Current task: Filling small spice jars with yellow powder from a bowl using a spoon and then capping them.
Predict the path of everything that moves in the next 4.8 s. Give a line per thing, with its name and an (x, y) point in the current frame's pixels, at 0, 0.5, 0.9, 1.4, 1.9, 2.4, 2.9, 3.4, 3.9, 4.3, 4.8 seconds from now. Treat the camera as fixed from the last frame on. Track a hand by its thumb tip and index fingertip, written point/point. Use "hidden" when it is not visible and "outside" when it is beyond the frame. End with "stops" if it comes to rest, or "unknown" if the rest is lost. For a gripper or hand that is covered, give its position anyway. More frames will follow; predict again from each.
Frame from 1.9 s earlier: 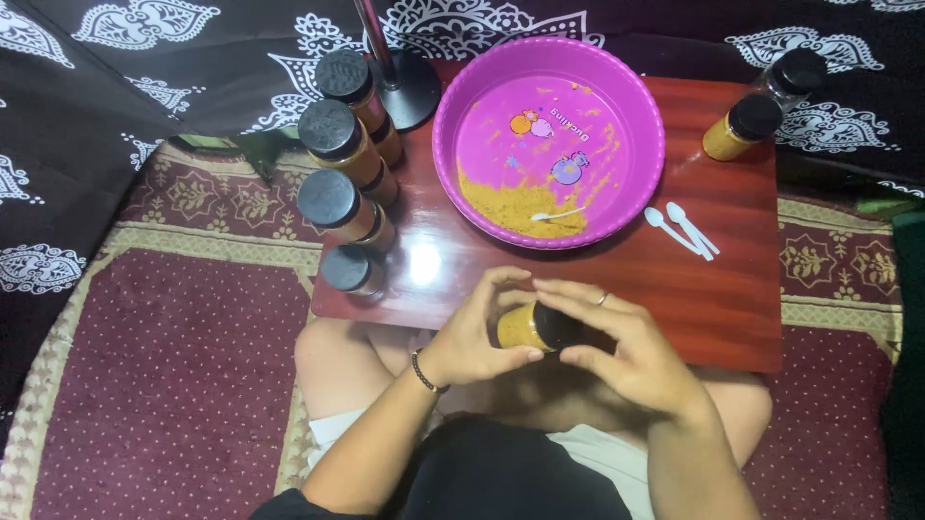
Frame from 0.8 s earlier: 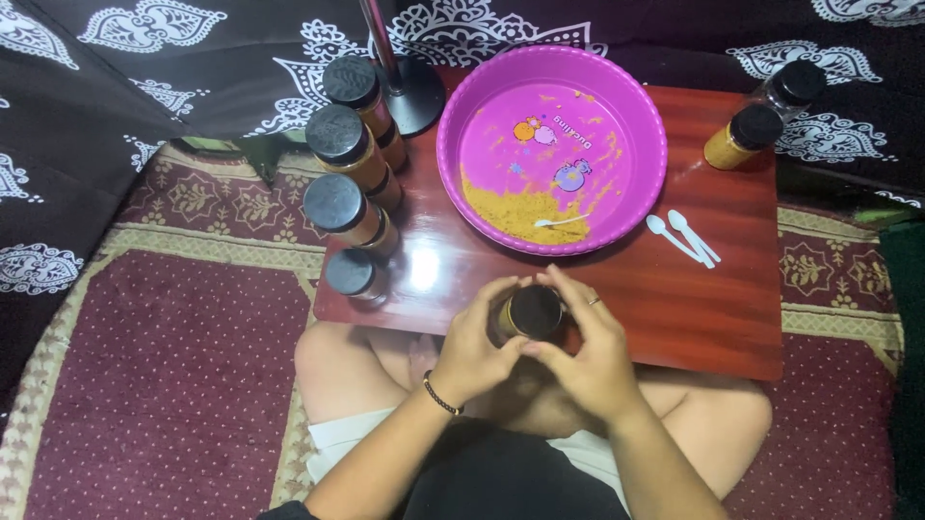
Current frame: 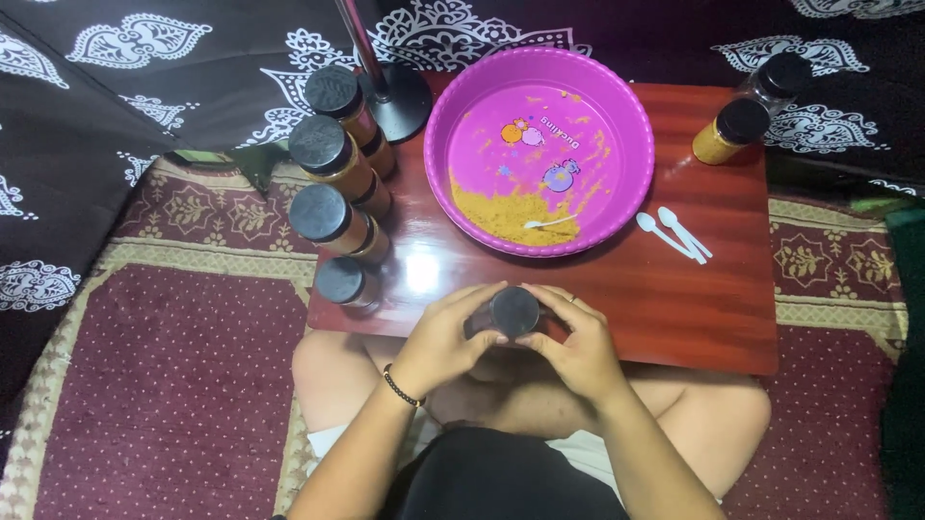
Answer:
small black-capped jar filled with yellow powder: (512, 313) (601, 265) (696, 156) (687, 166) (678, 152) (679, 128) (681, 125) (677, 118) (690, 113) stops
left hand: (500, 341)/(505, 286) (595, 304)/(603, 231) (691, 192)/(703, 126) (690, 190)/(696, 132) (674, 170)/(683, 114) (678, 140)/(679, 109) (679, 138)/(679, 100) (674, 128)/(674, 75) (681, 141)/(693, 79) (484, 280)/(496, 263) (437, 323)/(447, 306)
right hand: (512, 342)/(523, 289) (610, 290)/(630, 244) (705, 177)/(741, 135) (692, 188)/(720, 154) (690, 186)/(765, 140) (683, 171)/(752, 131) (685, 163)/(745, 133) (692, 166)/(750, 131) (728, 183)/(760, 135) (756, 134)/(813, 102) (761, 112)/(778, 75)

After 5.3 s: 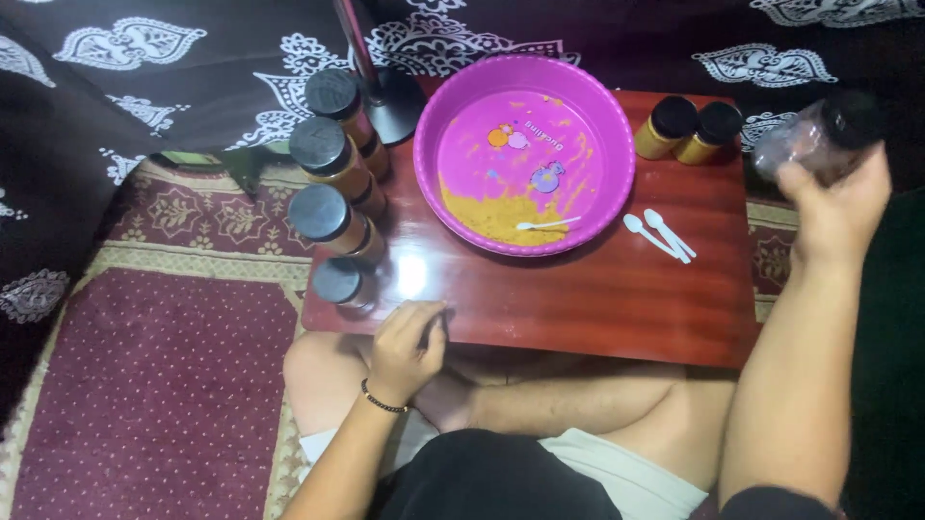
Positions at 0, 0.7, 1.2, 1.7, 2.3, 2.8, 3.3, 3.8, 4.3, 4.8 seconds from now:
small clear spice jar: (807, 144) (541, 303) (537, 303) (536, 313) stops
black screw lid: (851, 120) (550, 294) (544, 297) (542, 306) (543, 305) (542, 304) (541, 305) (544, 304) (545, 302) (589, 284)
left hand: (436, 323)/(444, 304) (522, 339)/(512, 278) (538, 345)/(514, 260) (547, 343)/(540, 275) (546, 339)/(529, 271) (547, 340)/(528, 281) (550, 340)/(522, 284) (546, 341)/(525, 281) (543, 334)/(513, 290) (547, 345)/(524, 275)
right hand: (785, 178)/(831, 123) (530, 335)/(558, 275) (532, 340)/(552, 272) (530, 338)/(548, 291) (524, 335)/(549, 292) (524, 338)/(548, 292) (525, 339)/(548, 288) (535, 354)/(565, 269) (524, 328)/(537, 275) (582, 298)/(599, 260)

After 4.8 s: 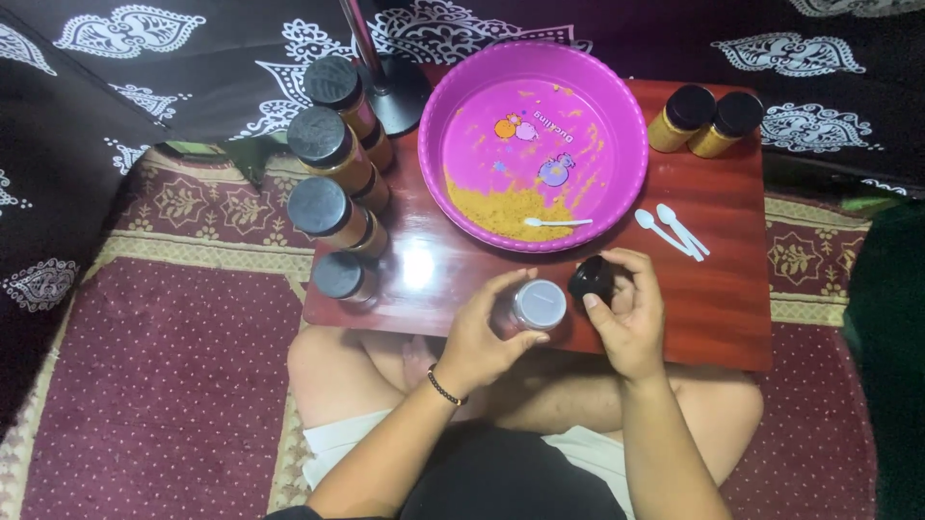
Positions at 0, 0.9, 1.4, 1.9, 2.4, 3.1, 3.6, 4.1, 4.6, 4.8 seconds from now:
black screw lid: (593, 280) (493, 304) (440, 263) (432, 254) (434, 254) (434, 254) (434, 254) (434, 254) (429, 242) (427, 237)
translucent white sifter insert: (541, 303) (533, 310) (533, 310) (535, 297) (544, 306) (543, 308) (542, 310) (425, 295) hidden hidden
left hand: (548, 342)/(525, 270) (485, 330)/(490, 319) (446, 283)/(442, 279) (443, 274)/(424, 249) (578, 340)/(585, 305) (591, 312)/(562, 307) (563, 312)/(555, 299) (455, 290)/(445, 278) (441, 262)/(442, 252) (438, 261)/(440, 245)
right hand: (584, 294)/(603, 255) (501, 329)/(510, 312) (507, 325)/(528, 287) (506, 330)/(540, 255) (512, 333)/(530, 268) (524, 321)/(539, 296) (527, 318)/(533, 285) (514, 333)/(531, 270) stops

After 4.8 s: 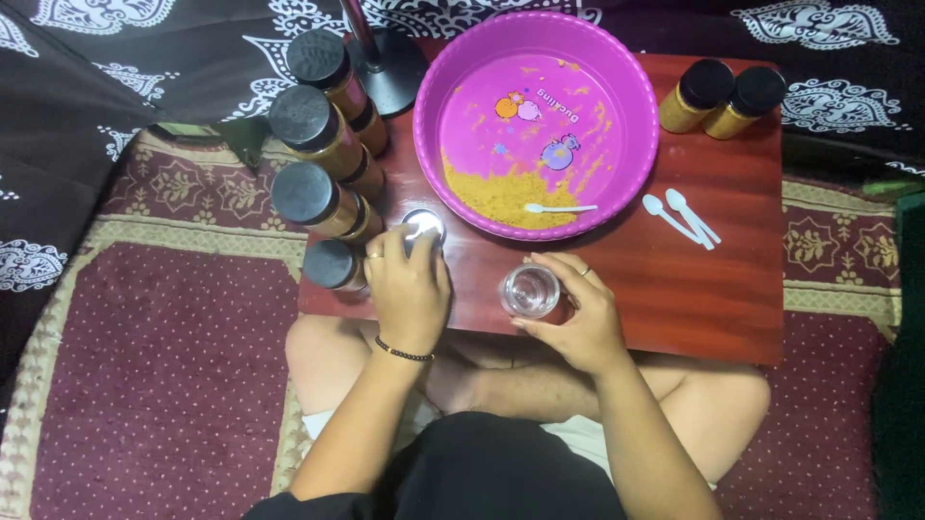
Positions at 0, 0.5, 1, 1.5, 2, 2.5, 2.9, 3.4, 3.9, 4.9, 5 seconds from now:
small clear spice jar: (529, 293) (528, 293) (526, 290) (525, 289) (523, 293) (523, 295) (523, 295) (487, 201) (485, 158) (467, 145) (466, 141)
small white plastic spoon: (558, 208) (558, 208) (558, 208) (558, 208) (558, 208) (554, 210) (565, 172) (585, 162) (612, 163) (614, 154) (604, 153)
left hand: (436, 252)/(438, 235) (444, 250)/(446, 238) (484, 301)/(498, 265) (506, 318)/(503, 249) (510, 321)/(512, 257) (517, 326)/(511, 254) (522, 329)/(513, 254) (497, 235)/(470, 166) (498, 183)/(467, 121) (498, 177)/(450, 104) (497, 168)/(445, 98)
right hand: (510, 322)/(531, 257) (508, 323)/(530, 257) (509, 320)/(537, 250) (544, 323)/(550, 253) (596, 203)/(598, 195) (581, 209)/(581, 206) (592, 183)/(589, 178) (618, 165)/(610, 163) (643, 161)/(636, 166) (641, 155)/(636, 158) (630, 158)/(625, 156)

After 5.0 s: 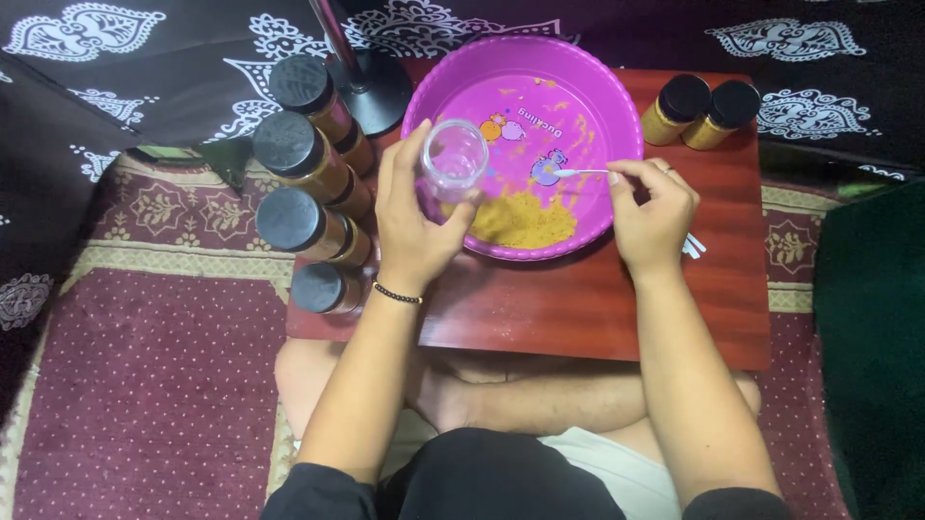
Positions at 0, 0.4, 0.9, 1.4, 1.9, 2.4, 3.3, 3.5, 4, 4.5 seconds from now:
small clear spice jar: (452, 165) (450, 179) (459, 185) (451, 177) (457, 178) (470, 183) (485, 187) stops
small white plastic spoon: (585, 172) (538, 149) (547, 135) (556, 121) (531, 140) (556, 171) (566, 188) (572, 167) (524, 158) (526, 158)
left hand: (483, 189)/(429, 123) (477, 208)/(422, 146) (473, 220)/(435, 151) (469, 207)/(426, 144) (475, 213)/(433, 147) (483, 217)/(447, 152) (495, 221)/(467, 154) stops
right hand: (610, 174)/(605, 173) (565, 156)/(551, 144) (503, 180)/(510, 183) (597, 125)/(585, 113) (565, 135)/(559, 142) (592, 170)/(590, 170) (603, 184)/(585, 177) (616, 167)/(600, 153) (562, 169)/(544, 153) (575, 158)/(549, 166)

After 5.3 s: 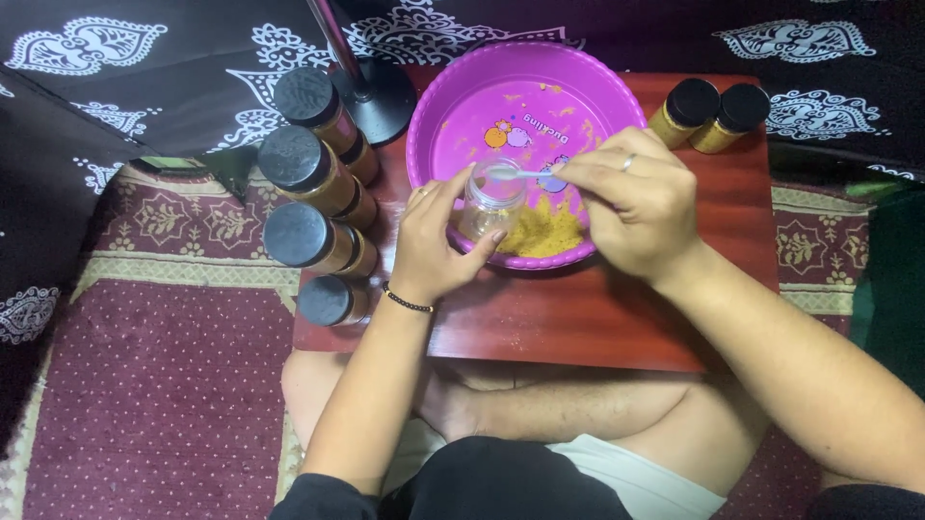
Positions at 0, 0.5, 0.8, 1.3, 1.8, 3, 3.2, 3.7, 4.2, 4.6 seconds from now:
small clear spice jar: (490, 196) (485, 194) (487, 195) (488, 196) (488, 196) (490, 199) (490, 199) (491, 199) (485, 201) (477, 209)
small white plastic spoon: (530, 173) (577, 180) (567, 208) (558, 217) (562, 201) (533, 173) (533, 176) (531, 177) (538, 154) (586, 133)
right hand: (579, 166)/(555, 184) (613, 180)/(598, 175) (600, 212)/(585, 209) (585, 218)/(568, 216) (593, 196)/(577, 191) (584, 178)/(562, 167) (579, 180)/(557, 171) (582, 168)/(559, 177) (598, 151)/(561, 164) (625, 142)/(603, 145)

